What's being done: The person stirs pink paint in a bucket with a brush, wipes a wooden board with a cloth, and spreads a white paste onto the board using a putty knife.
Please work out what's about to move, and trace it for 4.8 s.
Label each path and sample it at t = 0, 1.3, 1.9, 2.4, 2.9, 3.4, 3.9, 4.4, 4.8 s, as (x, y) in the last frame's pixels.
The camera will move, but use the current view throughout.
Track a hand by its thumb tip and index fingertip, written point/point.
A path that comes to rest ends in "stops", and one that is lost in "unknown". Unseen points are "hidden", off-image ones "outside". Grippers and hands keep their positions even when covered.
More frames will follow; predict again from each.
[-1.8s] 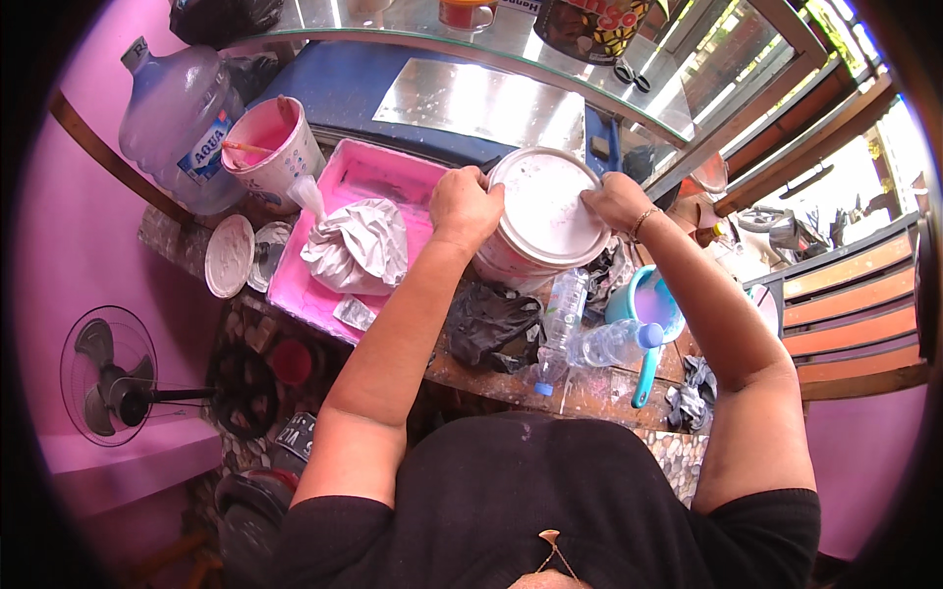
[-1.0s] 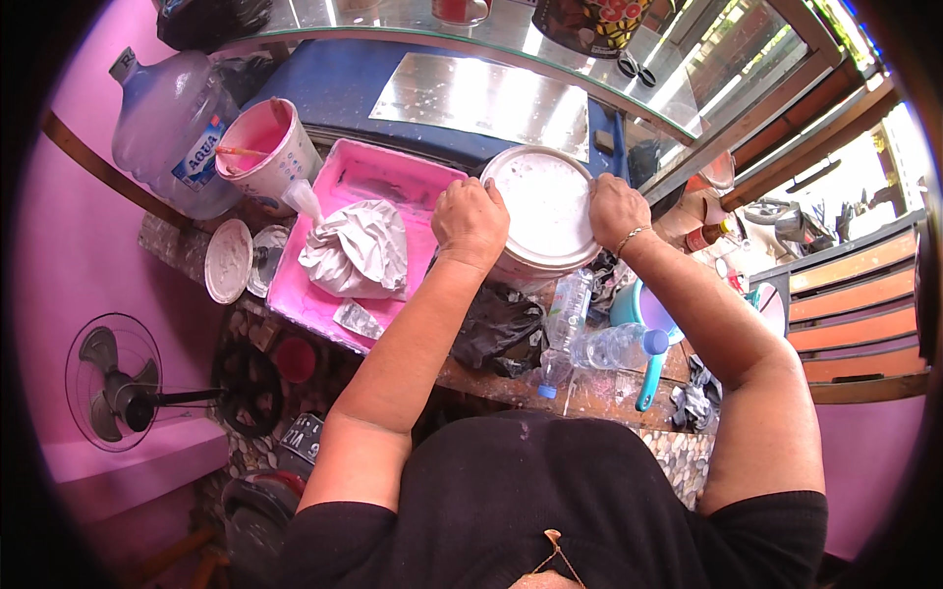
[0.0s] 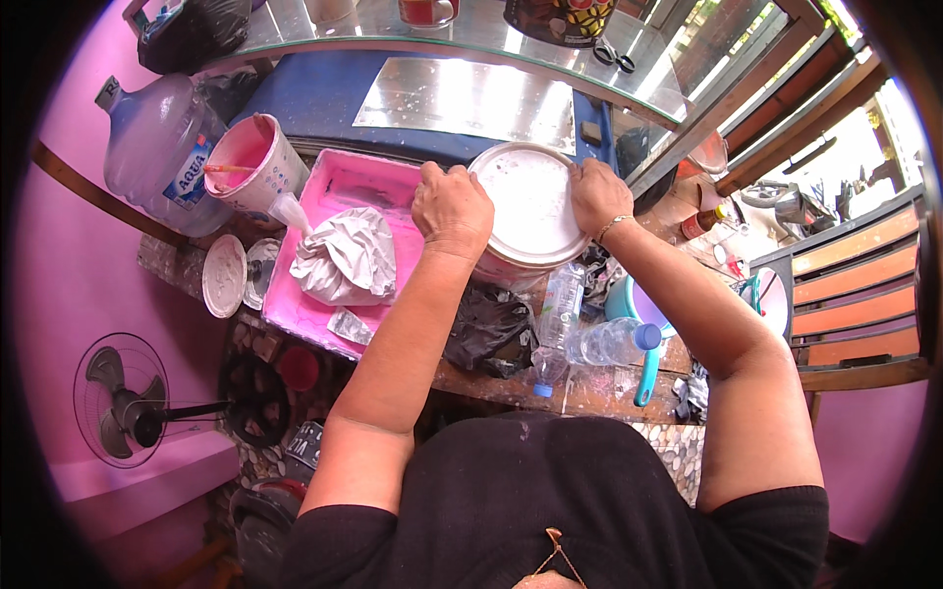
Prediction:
left hand: (473, 178)/(459, 185) (481, 168)/(466, 164) (528, 151)/(504, 147) (533, 152)/(512, 145) (537, 157)/(515, 149) (540, 159)/(511, 149) (525, 153)/(502, 148) (549, 161)/(517, 143) (553, 259)/(530, 189)
right hand: (576, 166)/(586, 177) (561, 154)/(573, 177) (561, 150)/(569, 178) (570, 164)/(576, 176) (571, 172)/(580, 187) (562, 163)/(577, 167) (541, 164)/(547, 139) (540, 162)/(551, 162) (530, 141)/(546, 157)

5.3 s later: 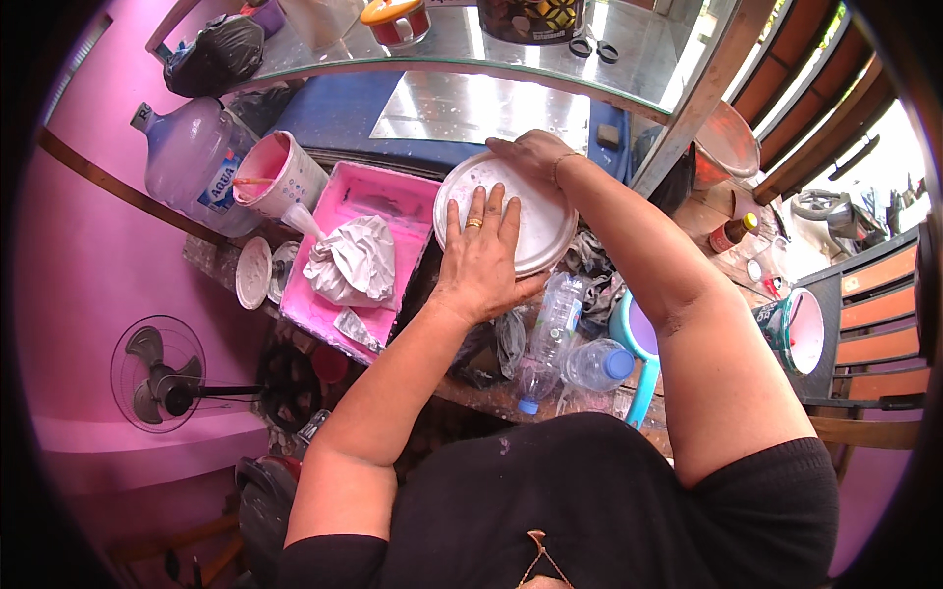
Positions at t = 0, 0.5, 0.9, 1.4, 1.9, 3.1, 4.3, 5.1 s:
right hand: (491, 141)/(514, 163) (497, 143)/(518, 170) (519, 148)/(543, 175) (529, 168)/(553, 188) (535, 171)/(558, 169) (443, 152)/(467, 149) (497, 159)/(533, 156) (526, 219)/(556, 171)

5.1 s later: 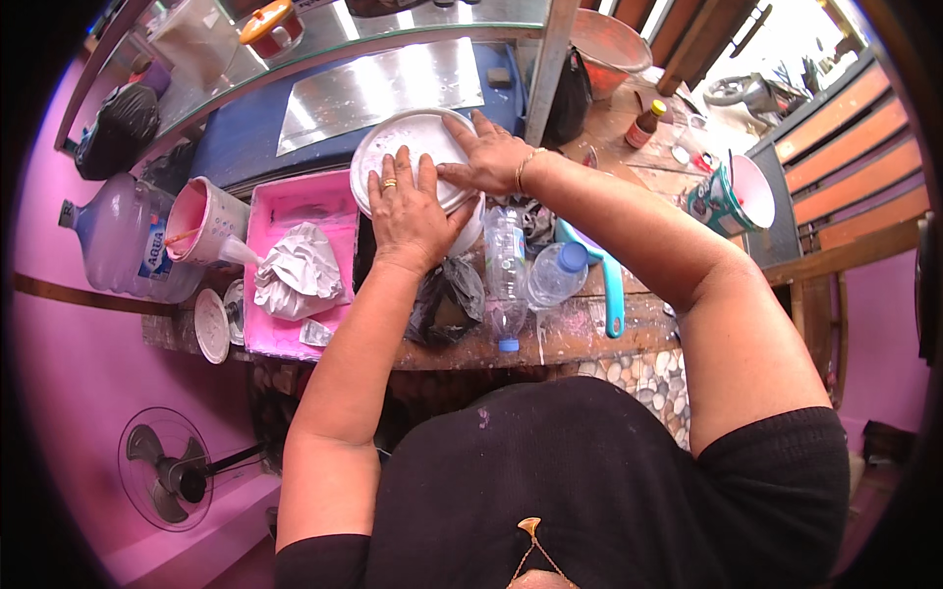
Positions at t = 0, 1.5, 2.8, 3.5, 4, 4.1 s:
white lidded paint bucket: (418, 174) (442, 185) stops
left hand: (472, 200)/(423, 154) (460, 190)/(446, 158) (359, 469)/(382, 389) (714, 375)/(696, 387) (786, 317)/(788, 301) (786, 311)/(788, 293)
right hand: (442, 167)/(457, 117) (652, 366)/(661, 356) (699, 397)/(704, 394) (703, 437)/(708, 433) (752, 431)/(754, 429) (755, 425)/(757, 422)

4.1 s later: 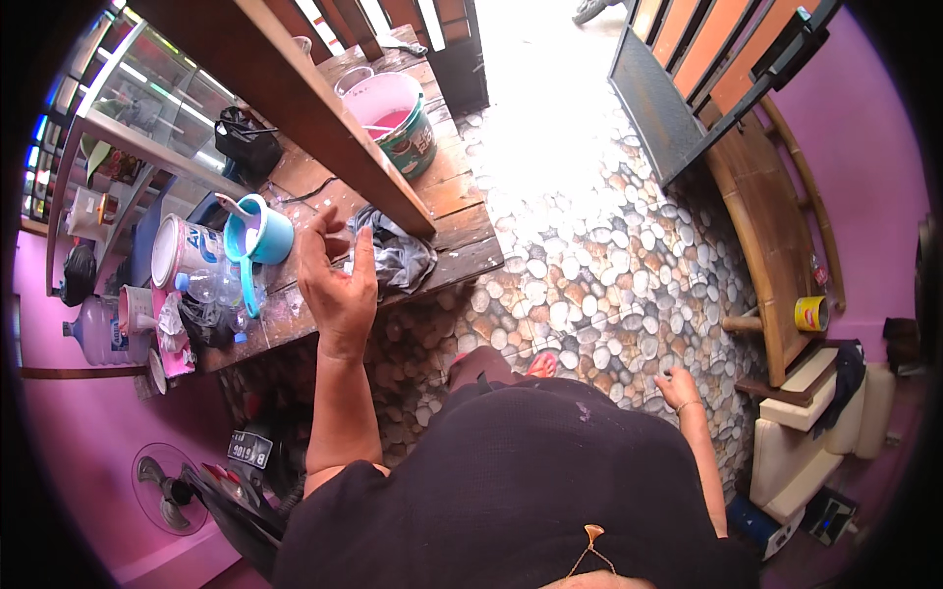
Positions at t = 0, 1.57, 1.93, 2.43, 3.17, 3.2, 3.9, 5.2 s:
teal bucket of pink paint: (393, 124) (393, 124) (393, 124) (393, 124) (393, 124) (393, 124) (360, 137) (315, 147)
clear plastic cup: (354, 81) (354, 81) (360, 93) (336, 72) (339, 92) stops
metal putty knife: (404, 46) (404, 46) (404, 46) (404, 46) (404, 46) (404, 46) (411, 54) (457, 62)
left hand: (368, 233)/(342, 212) (399, 201)/(352, 217) (403, 190)/(352, 209) (391, 207)/(348, 239) (435, 147)/(422, 170) (435, 148)/(424, 171) (386, 148)/(373, 159) (467, 177)/(451, 190)
right hand: (653, 378)/(665, 372) (395, 64)/(378, 48) (384, 82)/(374, 84) (357, 65)/(344, 69) (363, 85)/(347, 86) (365, 85)/(347, 86) (392, 44)/(382, 43) (466, 33)/(446, 35)

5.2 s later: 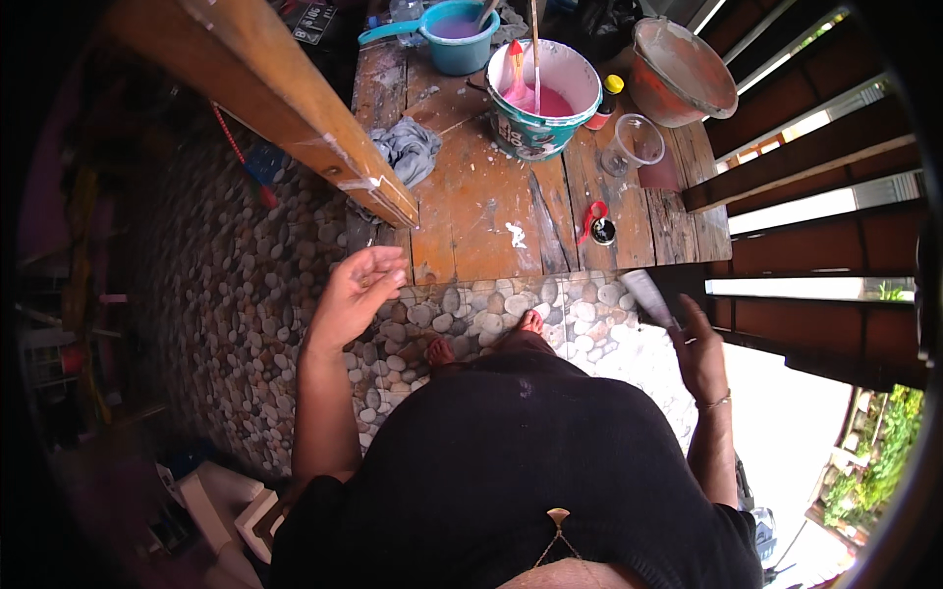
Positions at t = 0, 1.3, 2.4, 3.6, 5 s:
metal putty knife: (653, 303) (545, 232) (549, 268) (551, 237) (576, 286)
left hand: (398, 276)/(402, 256) (315, 330)/(317, 312) (313, 322)/(317, 307) (306, 309)/(310, 294) (396, 187)/(387, 160)
right hand: (675, 329)/(682, 301) (529, 277)/(532, 269) (537, 299)/(538, 292) (544, 282)/(545, 258) (592, 291)/(574, 277)

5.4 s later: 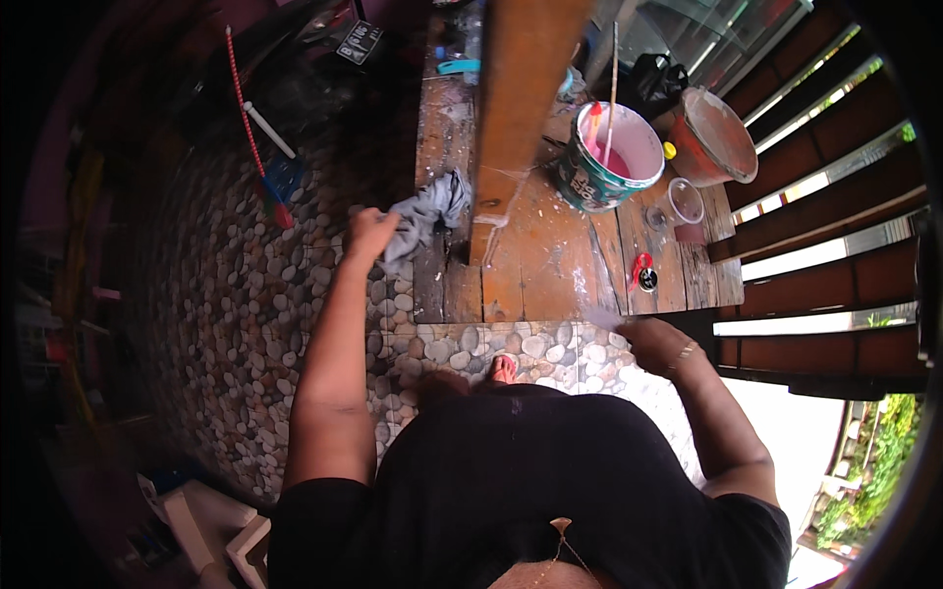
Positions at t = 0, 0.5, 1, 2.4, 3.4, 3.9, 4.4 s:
metal putty knife: (609, 321) (572, 326) (549, 361) (445, 262) (456, 195) (520, 155) (538, 184)
grey cloth rag: (424, 216) (308, 228) (430, 125) (425, 133) (372, 176) (335, 153) (322, 152)
thin brown wooden board: (518, 149) (518, 149) (518, 149) (518, 149) (462, 166) (421, 154) (402, 158)
thin dark strip: hidden (531, 134) (531, 134) (531, 134) (531, 134) (531, 134) (525, 152)
left hand: (392, 217)/(387, 220) (279, 207)/(290, 212) (438, 125)/(424, 110) (428, 142)/(427, 133) (414, 175)/(413, 191) (368, 170)/(365, 174) (349, 168)/(351, 173)
right hand: (634, 336)/(621, 327) (587, 364)/(585, 343) (546, 403)/(553, 378) (411, 300)/(433, 298) (420, 192)/(424, 201) (478, 162)/(496, 185) (502, 197)/(511, 206)

